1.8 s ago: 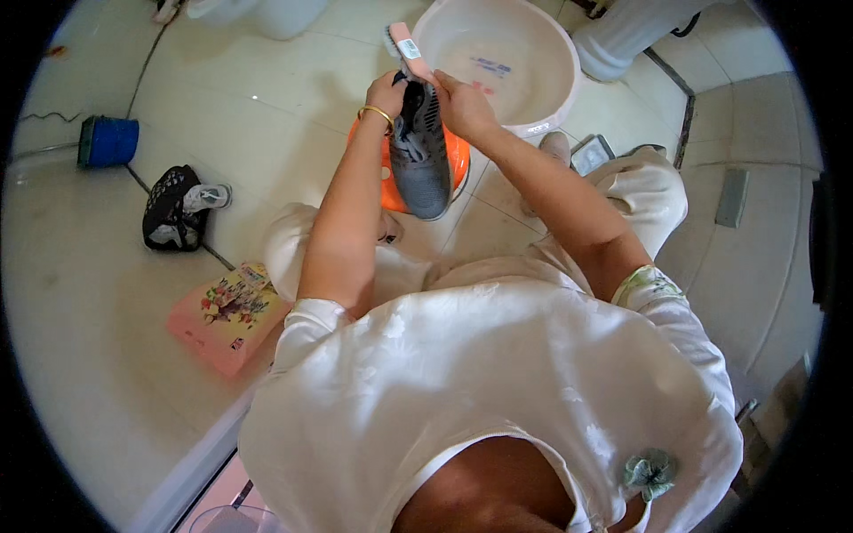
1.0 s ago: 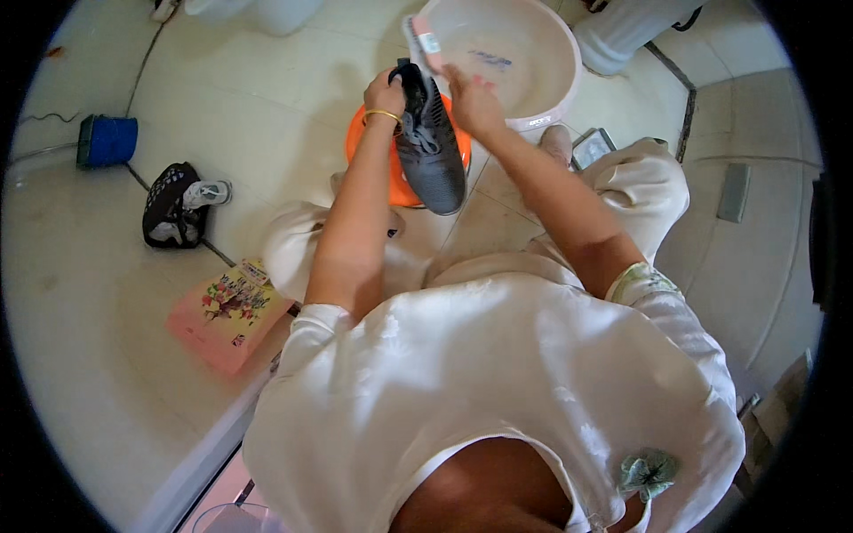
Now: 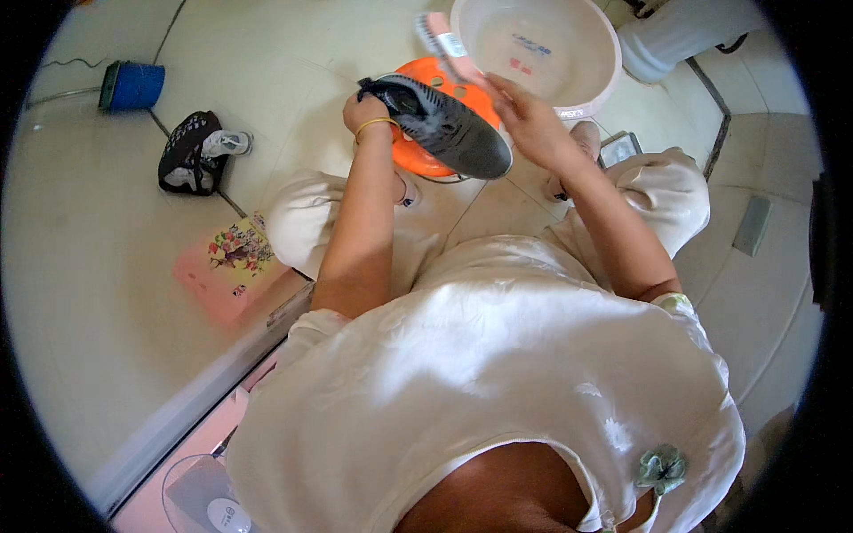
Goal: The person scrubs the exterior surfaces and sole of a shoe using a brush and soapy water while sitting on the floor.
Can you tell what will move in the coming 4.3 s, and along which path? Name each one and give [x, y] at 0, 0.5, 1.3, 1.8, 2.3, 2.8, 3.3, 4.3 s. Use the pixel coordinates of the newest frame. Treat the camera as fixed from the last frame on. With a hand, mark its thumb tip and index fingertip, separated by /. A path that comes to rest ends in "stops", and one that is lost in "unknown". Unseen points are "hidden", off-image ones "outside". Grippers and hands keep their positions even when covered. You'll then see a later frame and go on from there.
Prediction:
gray sneaker: [443, 127] [447, 126] [454, 85] [460, 79] [461, 74] [464, 79] [468, 78] [442, 65]
pink scrub brush: [460, 60] [482, 83] [430, 116] [417, 74] [426, 109] [473, 108] [497, 154] [471, 101]
left hand: [364, 90]/[368, 90] [395, 88]/[391, 60] [400, 108]/[392, 96] [395, 95]/[394, 92] [396, 92]/[409, 98] [406, 89]/[417, 100] [438, 91]/[450, 65] [457, 72]/[447, 67]
right hand: [493, 98]/[490, 71] [527, 117]/[520, 94] [478, 146]/[458, 114] [456, 105]/[448, 81] [457, 127]/[457, 107] [524, 128]/[514, 120] [550, 175]/[538, 166] [467, 101]/[469, 100]

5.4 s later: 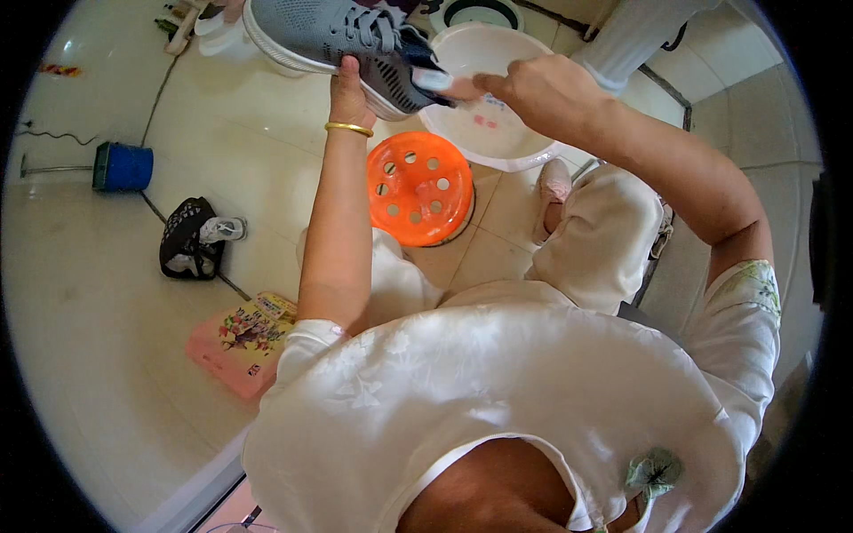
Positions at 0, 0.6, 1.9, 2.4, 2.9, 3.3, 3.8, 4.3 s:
gray sneaker: [344, 40] [396, 57] [428, 71] [424, 77] [423, 90] [407, 85] [417, 91] [409, 88]
pink scrub brush: [453, 87] [472, 78] [487, 140] [477, 146] [487, 85] [472, 152] [491, 91] [498, 131]
left hand: [346, 63]/[368, 34] [395, 54]/[385, 43] [423, 73]/[408, 54] [415, 65]/[407, 60] [412, 74]/[417, 83] [391, 73]/[407, 74] [405, 71]/[425, 73] [384, 65]/[406, 66]
right hand: [515, 95]/[480, 77] [516, 79]/[476, 67] [505, 141]/[489, 151] [519, 148]/[497, 132] [532, 94]/[508, 79] [506, 156]/[488, 143] [545, 98]/[501, 72] [544, 171]/[536, 152]

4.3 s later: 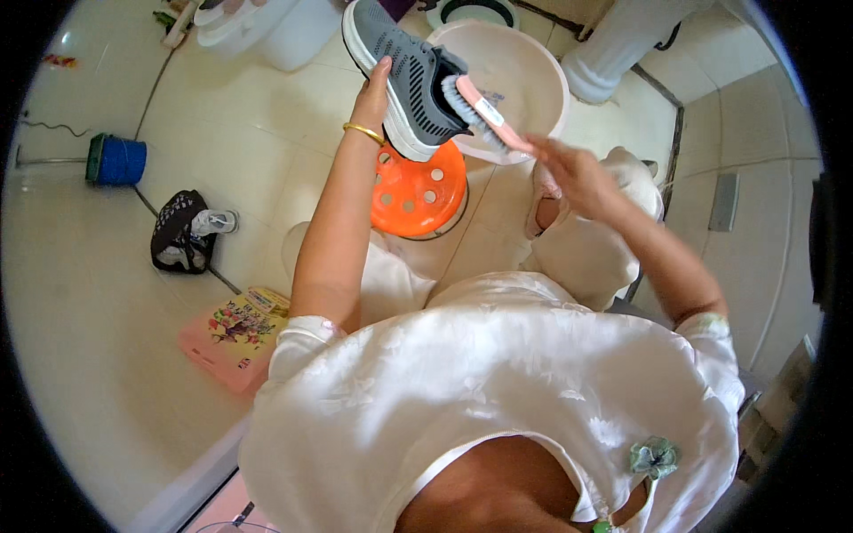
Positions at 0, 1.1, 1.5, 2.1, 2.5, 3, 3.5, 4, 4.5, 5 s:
gray sneaker: [405, 80] [398, 84] [405, 88] [409, 91] [404, 91] [398, 147] [383, 159] [391, 155] stops
pink scrub brush: [493, 121] [430, 119] [436, 106] [421, 110] [410, 105] [528, 74] [663, 94] [673, 97] [429, 178] [430, 183]
left hand: [382, 57]/[403, 59] [360, 63]/[391, 75] [363, 64]/[386, 83] [378, 68]/[386, 77] [372, 78]/[380, 81] [368, 122]/[400, 126] [363, 138]/[370, 146] [379, 164]/[384, 180] [366, 148]/[379, 153] [403, 147]/[388, 149]
right hand: [539, 160]/[530, 142] [473, 153]/[457, 136] [489, 150]/[468, 127] [481, 142]/[452, 121] [466, 132]/[443, 114] [545, 107]/[542, 88] [665, 125]/[667, 108] [677, 98]/[667, 80] [459, 221]/[456, 191] [464, 218]/[459, 196]

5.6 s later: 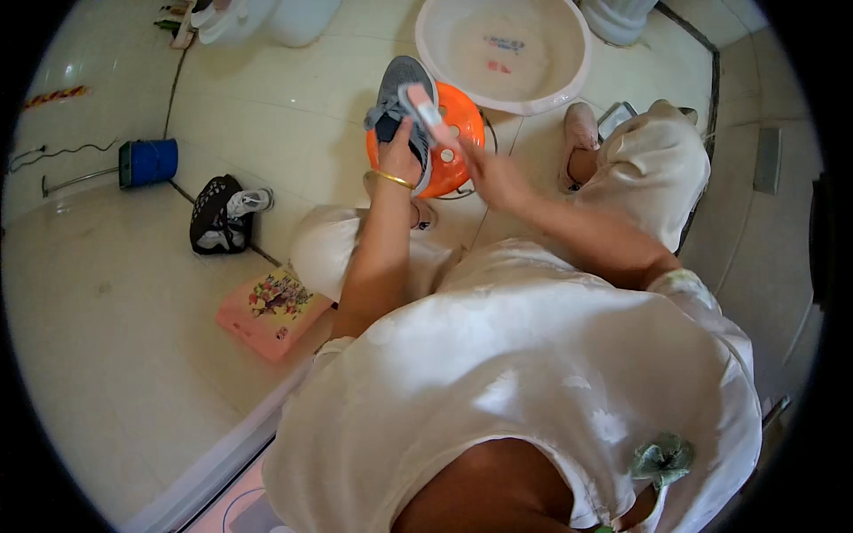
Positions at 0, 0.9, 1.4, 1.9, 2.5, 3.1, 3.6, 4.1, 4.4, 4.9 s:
gray sneaker: [403, 112] [417, 112] [406, 123] [405, 125] [411, 120] [423, 106] [429, 105] stops
pink scrub brush: [435, 123] [596, 139] [640, 149] [618, 144] [634, 152] [636, 56] [465, 115] [452, 74] [461, 122] [452, 82]
left hand: [398, 114]/[405, 105] [381, 110]/[397, 94] [379, 118]/[395, 107] [379, 117]/[394, 115] [380, 110]/[395, 103] [396, 101]/[409, 94] [401, 97]/[415, 86] [402, 97]/[416, 87] [400, 106]/[414, 97] [403, 99]/[419, 90]
right hand: [464, 136]/[462, 118] [654, 40]/[651, 26] [647, 161]/[650, 167] [622, 166]/[620, 160] [641, 171]/[639, 168] [694, 116]/[664, 94] [509, 146]/[498, 124] [491, 111]/[482, 94] [503, 153]/[492, 130] [503, 127]/[488, 101]

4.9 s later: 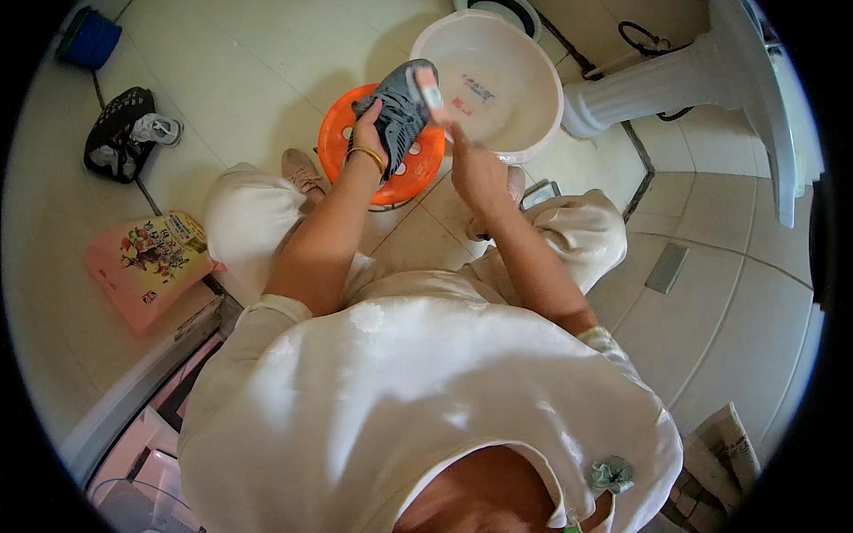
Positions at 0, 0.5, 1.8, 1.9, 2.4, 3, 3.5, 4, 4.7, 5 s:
pink scrub brush: [435, 101] [446, 97] [403, 105] [413, 92] [422, 83] [435, 77] [402, 112] [394, 121] [399, 98] [419, 93]
left hand: [378, 94]/[394, 92] [380, 94]/[396, 92] [371, 106]/[386, 100] [374, 105]/[389, 101] [373, 102]/[390, 98] [377, 100]/[396, 95] [370, 102]/[387, 96] [394, 106]/[406, 105] [429, 130]/[425, 127] [425, 140]/[423, 125]
right hand: [460, 160]/[457, 132] [461, 144]/[459, 120] [414, 107]/[403, 82] [424, 100]/[412, 75] [421, 101]/[414, 75] [433, 97]/[431, 72] [412, 130]/[406, 104] [413, 129]/[407, 101] [421, 106]/[405, 80] [437, 110]/[424, 81]

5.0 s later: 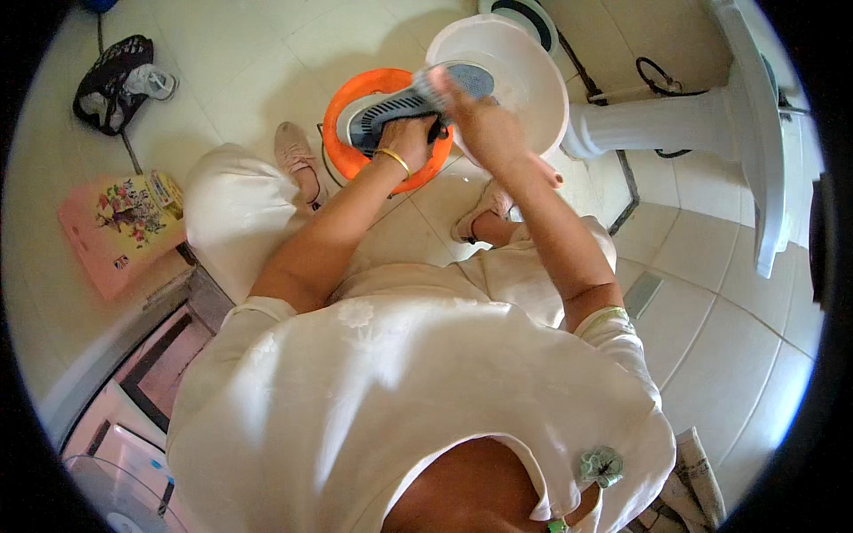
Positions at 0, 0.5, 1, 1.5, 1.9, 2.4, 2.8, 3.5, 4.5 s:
gray sneaker: [413, 109] [420, 113] [415, 107] [423, 101] [419, 97] [383, 89] [365, 85] [391, 97] [402, 121]
pink scrub brush: [443, 88] [423, 116] [490, 92] [464, 107] [500, 178] [521, 225] [513, 232] [635, 221] [442, 120]
left hand: [437, 135]/[437, 120] [428, 151]/[434, 134] [433, 148]/[435, 127] [432, 140]/[431, 118] [405, 82]/[410, 78] [367, 67]/[375, 75] [350, 67]/[353, 74] [357, 80]/[372, 74] [362, 80]/[388, 83]
right hand: [457, 109]/[451, 77] [457, 124]/[445, 92] [484, 108]/[485, 78] [461, 129]/[465, 92] [605, 125]/[611, 114] [521, 232]/[526, 225] [512, 223]/[515, 219] [646, 223]/[631, 209] [451, 138]/[454, 110]

